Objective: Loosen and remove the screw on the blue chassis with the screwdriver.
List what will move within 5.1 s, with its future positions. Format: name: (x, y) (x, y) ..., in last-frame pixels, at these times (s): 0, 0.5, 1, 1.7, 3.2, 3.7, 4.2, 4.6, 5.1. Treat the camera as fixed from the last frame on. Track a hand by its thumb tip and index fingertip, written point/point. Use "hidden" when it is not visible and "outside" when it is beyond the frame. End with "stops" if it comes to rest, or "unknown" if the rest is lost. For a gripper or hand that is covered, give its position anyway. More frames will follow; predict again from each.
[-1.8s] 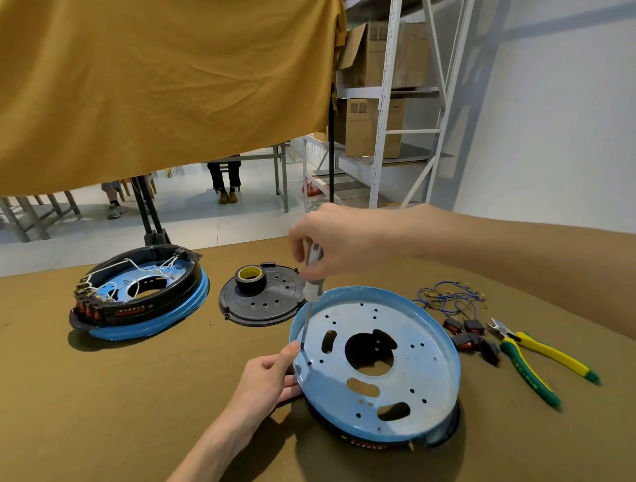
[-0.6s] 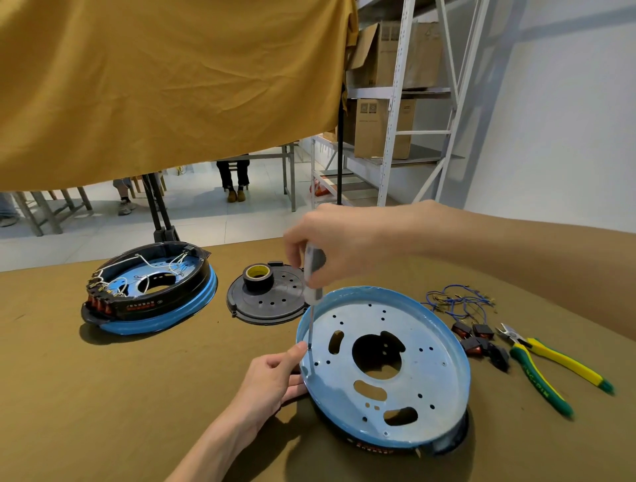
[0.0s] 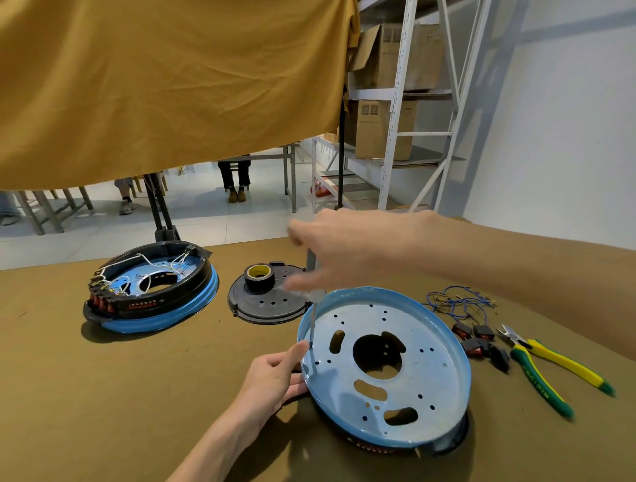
grey and white screwdriver: (315, 290) (325, 292) (311, 289) (306, 287) (319, 295) (328, 293) (375, 308) (520, 354) (487, 367)
round blue chassis with black base: (385, 369) (384, 369) (384, 369) (388, 369) (393, 372) (393, 373) (391, 373) (385, 365) (358, 363)
small metal screw: (311, 347) (311, 347) (310, 347) (313, 348) (318, 354) (320, 355) (326, 364) stops
left hand: (310, 339)/(317, 352) (309, 340)/(317, 352) (308, 339)/(317, 349) (289, 335)/(309, 363) (305, 349)/(315, 368) (314, 336)/(311, 362) (314, 334)/(314, 362) (316, 348)/(317, 351) (295, 337)/(296, 339)
right hand: (290, 277)/(307, 253) (293, 269)/(329, 262) (315, 284)/(301, 273) (312, 278)/(302, 265) (327, 284)/(304, 275) (305, 291)/(311, 267) (329, 268)/(348, 258) (461, 321)/(457, 330) (450, 344)/(456, 333)

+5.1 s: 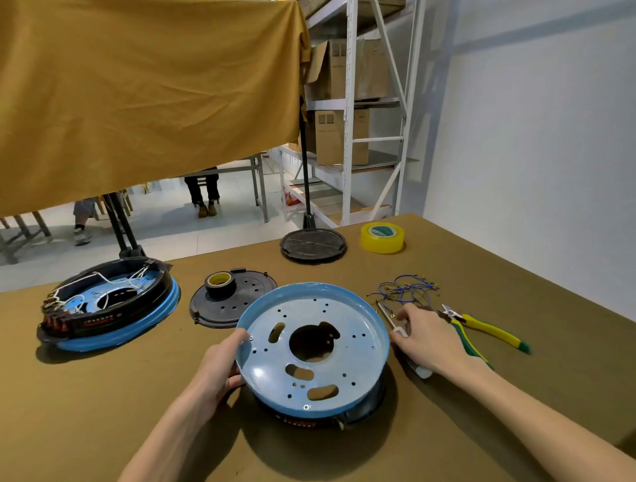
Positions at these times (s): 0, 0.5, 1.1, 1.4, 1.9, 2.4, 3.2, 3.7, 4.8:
grey and white screwdriver: (401, 334) (379, 348) stops
round blue chassis with black base: (312, 352) (321, 354) (326, 356) (326, 355) (322, 347) (300, 332) (289, 316) (313, 284) (295, 277)
small metal screw: (250, 339) (250, 339) (234, 313) (230, 316) (278, 298) hidden hidden hidden hidden
left hand: (251, 335)/(252, 336) (254, 314)/(264, 336) (252, 313)/(268, 336) (251, 313)/(269, 336) (263, 319)/(265, 326) (242, 323)/(247, 335) (235, 313)/(243, 328) (306, 295)/(276, 265) (261, 295)/(270, 286)
right hand: (393, 325)/(400, 316) (258, 329)/(262, 321) (261, 309)/(260, 314) (259, 313)/(255, 316) (303, 303)/(300, 302) (381, 261)/(380, 261) (338, 290)/(344, 282) (281, 284)/(290, 280) (278, 257)/(286, 259)

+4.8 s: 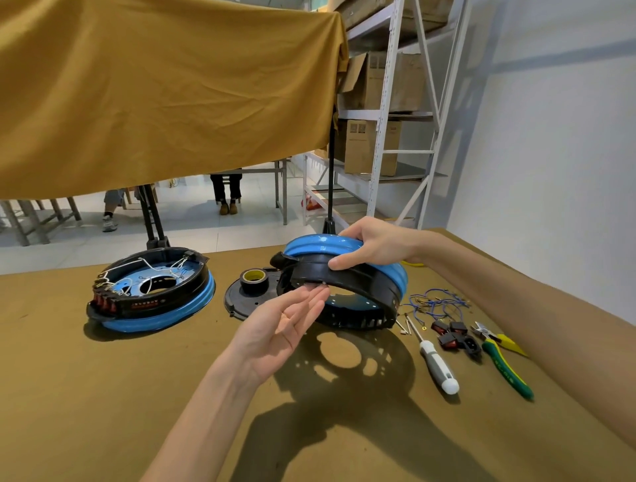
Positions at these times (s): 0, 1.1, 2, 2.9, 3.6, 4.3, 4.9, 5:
round blue chassis with black base: (341, 280) (357, 280) (346, 290) (423, 265) (411, 284) (309, 320) (314, 323) (315, 324)
left hand: (312, 294)/(316, 286) (330, 331)/(338, 325) (327, 361)/(331, 340) (366, 342)/(370, 340) (347, 293)/(355, 310) (264, 329)/(267, 349) (274, 327)/(267, 335) (294, 342)/(270, 337)
right hand: (328, 259)/(332, 261) (339, 318)/(341, 300) (345, 351)/(336, 331) (403, 303)/(403, 286) (390, 327)/(385, 306) (386, 322)/(383, 317) (403, 320)/(410, 307) (407, 333)/(421, 315)

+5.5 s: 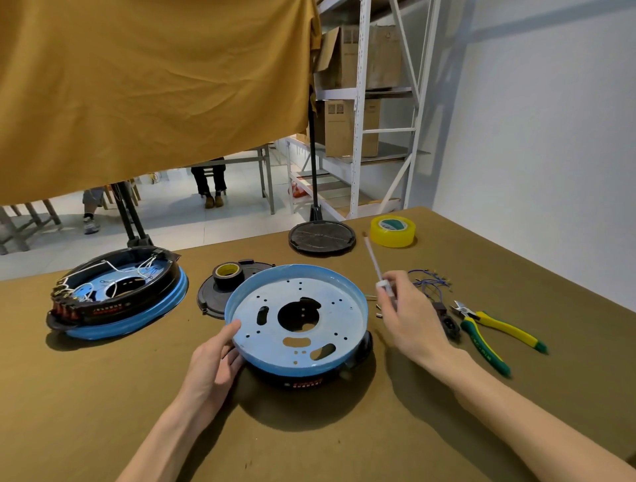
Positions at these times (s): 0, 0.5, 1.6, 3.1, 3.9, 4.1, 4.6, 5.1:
grey and white screwdriver: (386, 289) (353, 303) (383, 288) (227, 252) (221, 253) (221, 255) (229, 259) (218, 259)
round blue chassis with black base: (298, 325) (296, 324) (305, 333) (342, 355) stops
small metal screw: (295, 363) (295, 363) (295, 363) (295, 363) (295, 363) (295, 363) (295, 363) (274, 335)
left hand: (245, 323)/(246, 323) (259, 347)/(250, 340) (256, 337)/(252, 317) (275, 316)/(278, 344) stops
right hand: (377, 286)/(378, 284) (342, 307)/(341, 303) (375, 301)/(386, 286) (292, 245)/(303, 226) (278, 254)/(290, 227) (278, 256)/(289, 228) (291, 257)/(305, 230) (260, 257)/(285, 229)

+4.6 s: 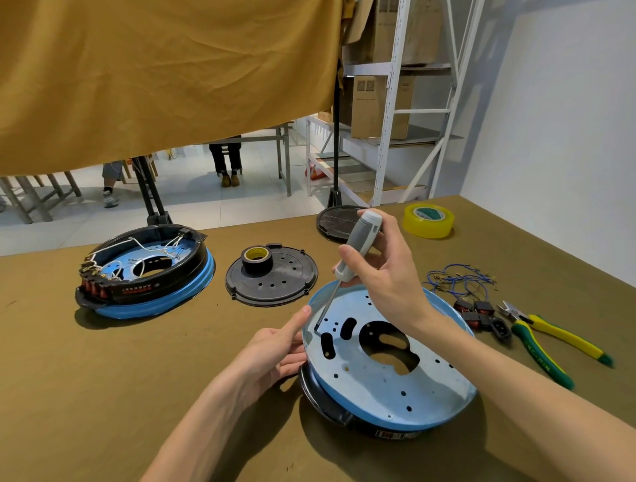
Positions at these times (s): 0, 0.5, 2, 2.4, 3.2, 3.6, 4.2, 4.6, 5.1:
grey and white screwdriver: (350, 261) (329, 259) (336, 259) (343, 263) (337, 274) (338, 271) (360, 258) (356, 256) (364, 259)
round blue chassis with black base: (388, 359) (390, 358) (409, 363) (407, 362) (406, 364) (410, 365) (415, 362) stops
small metal screw: (316, 330) (316, 330) (329, 334) (330, 335) (329, 338) (331, 338) (335, 331) stops
left hand: (313, 308)/(316, 338) (312, 307)/(318, 337) (328, 319)/(328, 344) (326, 318)/(326, 349) (325, 322)/(323, 351) (327, 319)/(327, 350) (337, 315)/(324, 333) (332, 314)/(326, 337) (331, 314)/(320, 334)
right hand: (341, 247)/(356, 217) (307, 245)/(336, 215) (307, 223)/(343, 217) (334, 246)/(332, 237) (341, 267)/(327, 261) (330, 260)/(325, 251) (342, 238)/(354, 224) (337, 244)/(343, 224) (335, 227)/(362, 219)

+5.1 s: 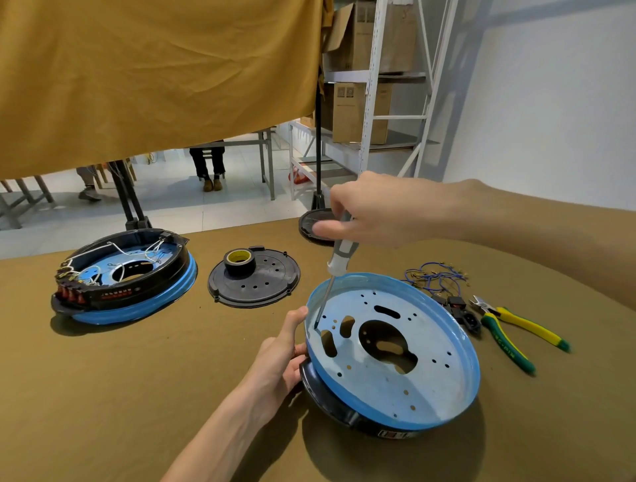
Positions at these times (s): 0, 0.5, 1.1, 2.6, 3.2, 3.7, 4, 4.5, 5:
grey and white screwdriver: (341, 257) (338, 261) (335, 260) (324, 273) (327, 273) (328, 275) (333, 276) (328, 275) (326, 279)
left hand: (312, 311)/(302, 332) (311, 309)/(303, 331) (314, 311)/(315, 340) (314, 323)/(311, 347) (313, 322)/(310, 346) (313, 323)/(310, 346) (315, 323)/(305, 345) (315, 322)/(301, 344) (318, 322)/(295, 343)
right hand: (313, 228)/(338, 219) (314, 239)/(330, 231) (316, 250)/(323, 227) (322, 264)/(306, 247) (299, 250)/(329, 237) (317, 265)/(316, 252) (305, 257)/(332, 244) (324, 272)/(312, 256) (321, 284)/(308, 258)

